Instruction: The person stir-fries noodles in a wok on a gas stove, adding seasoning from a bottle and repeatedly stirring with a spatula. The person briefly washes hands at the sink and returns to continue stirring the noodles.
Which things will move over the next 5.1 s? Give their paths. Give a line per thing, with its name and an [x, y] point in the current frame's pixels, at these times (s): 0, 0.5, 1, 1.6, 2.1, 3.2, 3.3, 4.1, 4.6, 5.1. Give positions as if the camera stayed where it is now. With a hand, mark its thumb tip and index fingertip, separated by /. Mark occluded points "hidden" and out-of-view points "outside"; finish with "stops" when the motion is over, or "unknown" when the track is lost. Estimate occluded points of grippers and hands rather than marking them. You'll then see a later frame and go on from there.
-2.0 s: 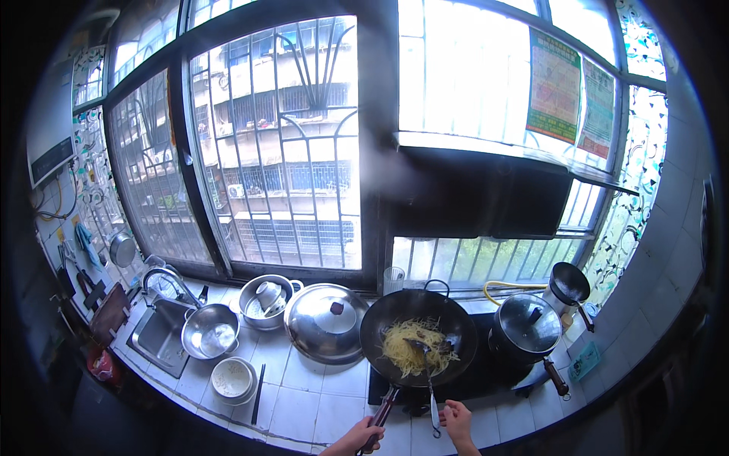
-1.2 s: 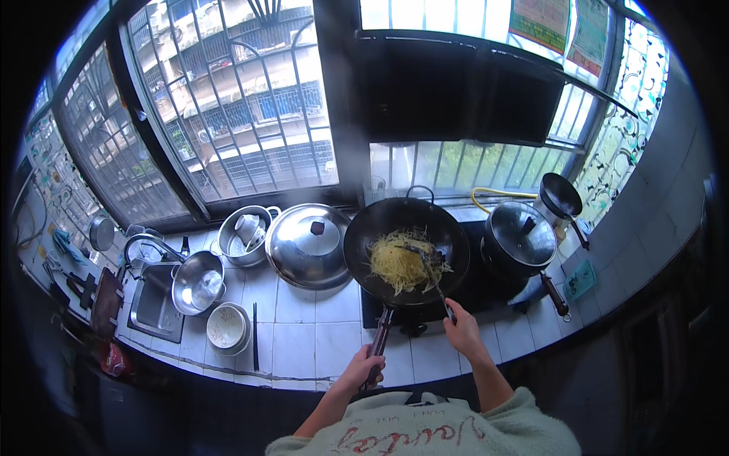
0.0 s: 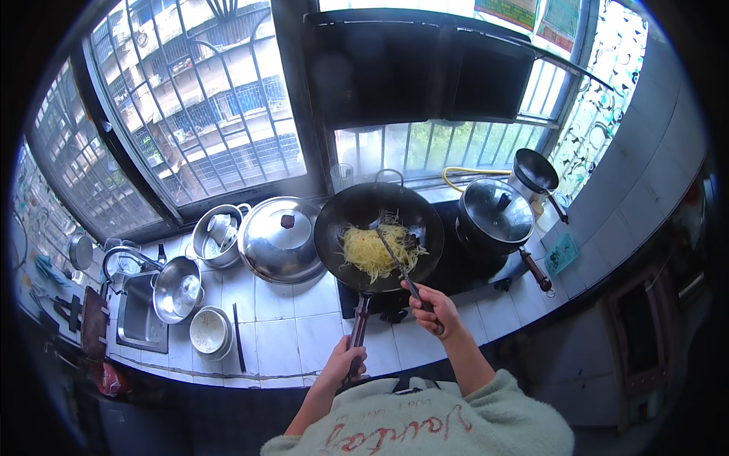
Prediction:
metal spatula: [399, 264] [405, 258] [422, 274] [410, 244] [413, 271] [421, 253] [419, 244] [406, 234] [389, 237] [450, 240]
right hand: [421, 292]/[406, 284] [417, 291]/[416, 274] [452, 304]/[443, 284] [431, 272]/[425, 257] [440, 299]/[431, 281] [455, 273]/[446, 263] [455, 265]/[448, 257] [437, 235]/[427, 239] [413, 231]/[401, 235] [503, 230]/[484, 233]

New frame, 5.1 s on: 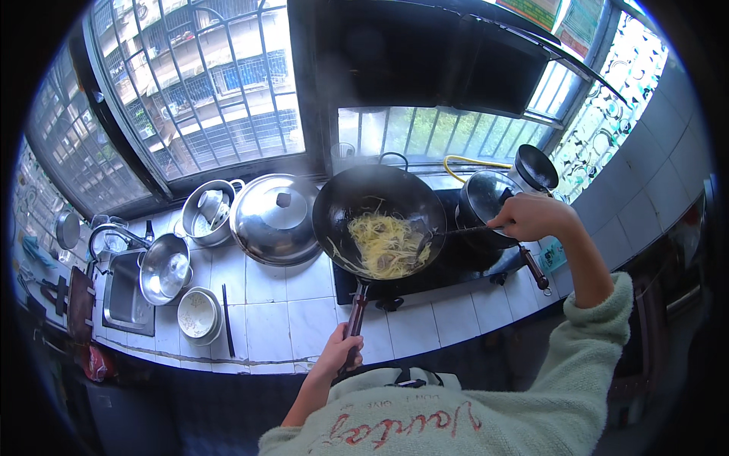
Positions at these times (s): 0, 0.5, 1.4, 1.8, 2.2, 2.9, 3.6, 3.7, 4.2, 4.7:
metal spatula: [458, 231] [437, 224] [404, 209] [413, 195] [388, 244] [426, 254] [410, 214] [414, 207] [441, 217] [419, 220]
pile of yellow noodles: [386, 244] [367, 225] [361, 224] [362, 237] [371, 243] [374, 239] [361, 221] stops
right hand: [513, 227]/[493, 227] [475, 229]/[464, 224] [423, 219]/[415, 221] [434, 210]/[428, 206] [428, 254]/[415, 246] [457, 266]/[455, 265] [433, 217]/[445, 223] [438, 208]/[452, 209] [466, 200]/[472, 198] [441, 230]/[453, 236]

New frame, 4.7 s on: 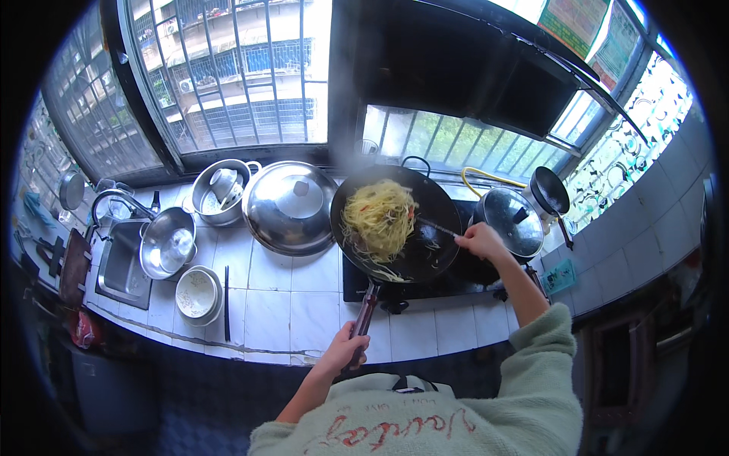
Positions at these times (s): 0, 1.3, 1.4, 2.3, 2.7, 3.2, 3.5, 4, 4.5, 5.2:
metal spatula: [436, 227] [427, 231] [440, 222] [466, 253] [454, 257] [414, 252] [457, 214] [430, 210] [450, 234] [437, 216]
pile of yellow noodles: [378, 219] [381, 240] [381, 238] [398, 240] [397, 239] [391, 233] [392, 232] [384, 227] stops
right hand: [457, 240]/[467, 248] [463, 249]/[460, 244] [471, 242]/[469, 237] [509, 266]/[497, 253] [488, 262]/[488, 267] [438, 257]/[441, 258] [474, 198]/[476, 197] [458, 221]/[470, 219] [474, 228]/[484, 225] [467, 230]/[471, 234]

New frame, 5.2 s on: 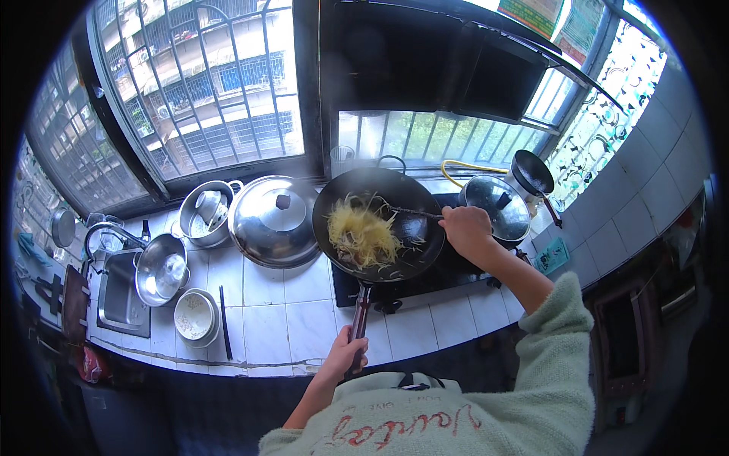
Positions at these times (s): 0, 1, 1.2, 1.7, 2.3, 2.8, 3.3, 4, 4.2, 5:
metal spatula: [417, 212] [419, 233] [429, 233] [404, 201] [415, 201] [434, 203] [416, 210] [405, 198] [388, 226] [436, 252]
pile of yellow noodles: [362, 233] [362, 224] [367, 223] [364, 233] [365, 233] [369, 232] [367, 233] [373, 238] [370, 239] [382, 240]
right hand: [448, 222]/[453, 226] [439, 238]/[450, 247] [451, 241]/[464, 249] [435, 207]/[437, 207] [451, 210]/[446, 200] [461, 210]/[465, 211] [440, 220]/[436, 222] [423, 217]/[420, 214] [406, 237]/[400, 231] [475, 251]/[472, 253]

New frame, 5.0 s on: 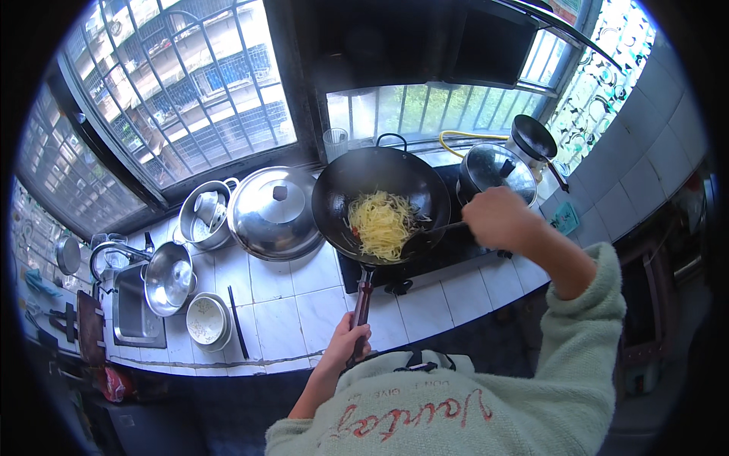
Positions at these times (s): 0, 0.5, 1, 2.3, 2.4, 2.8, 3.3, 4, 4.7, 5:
metal spatula: [441, 229] [378, 231] [399, 179] [426, 233] [427, 233] [425, 233] [424, 241] stops
pile of yellow noodles: [382, 223] [364, 210] [373, 212] [378, 213] stops
left hand: [366, 326]/[362, 318] [372, 326]/[368, 319] [368, 327]/[364, 317] [369, 328]/[361, 312] [365, 328]/[359, 311] [352, 327]/[350, 312] [351, 325]/[349, 313] [357, 325]/[355, 318] stops
right hand: [482, 225]/[479, 228] [406, 227]/[408, 227] [425, 197]/[412, 179] [448, 269]/[447, 254] [450, 273]/[450, 257] [442, 272]/[445, 256] [429, 286]/[430, 289] [395, 295]/[397, 292] [396, 295]/[398, 293] [420, 284]/[427, 276]

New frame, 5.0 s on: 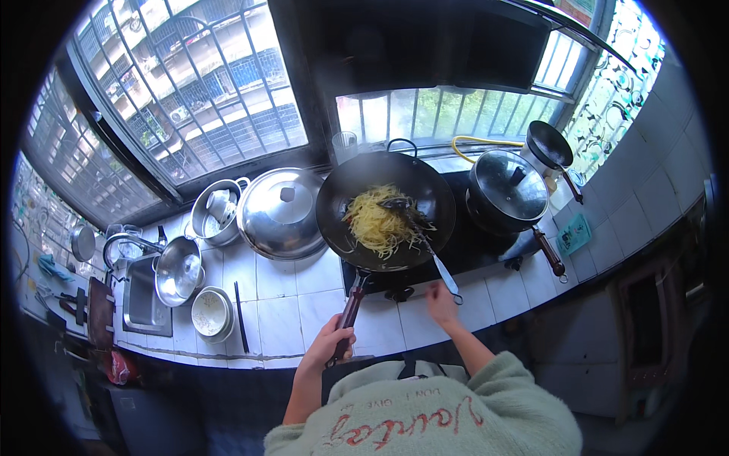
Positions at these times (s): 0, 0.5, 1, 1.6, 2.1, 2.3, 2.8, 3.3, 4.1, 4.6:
metal spatula: [428, 246] [427, 237] [411, 259] [450, 192] [431, 182] [460, 193] [435, 196] [443, 191] [432, 197] [436, 185]
pile of yellow noodles: [382, 220] [378, 218] [373, 215] [379, 216] [373, 227] [374, 225] [367, 211] [367, 222] [366, 205] [367, 215]
right hand: [422, 292]/[429, 284] [444, 274]/[435, 265] [433, 291]/[426, 285] [458, 177]/[456, 175] [449, 177]/[446, 175] [472, 166]/[471, 169] [459, 186]/[452, 185] [444, 172]/[447, 176] [447, 196]/[441, 193] [446, 184]/[443, 179]

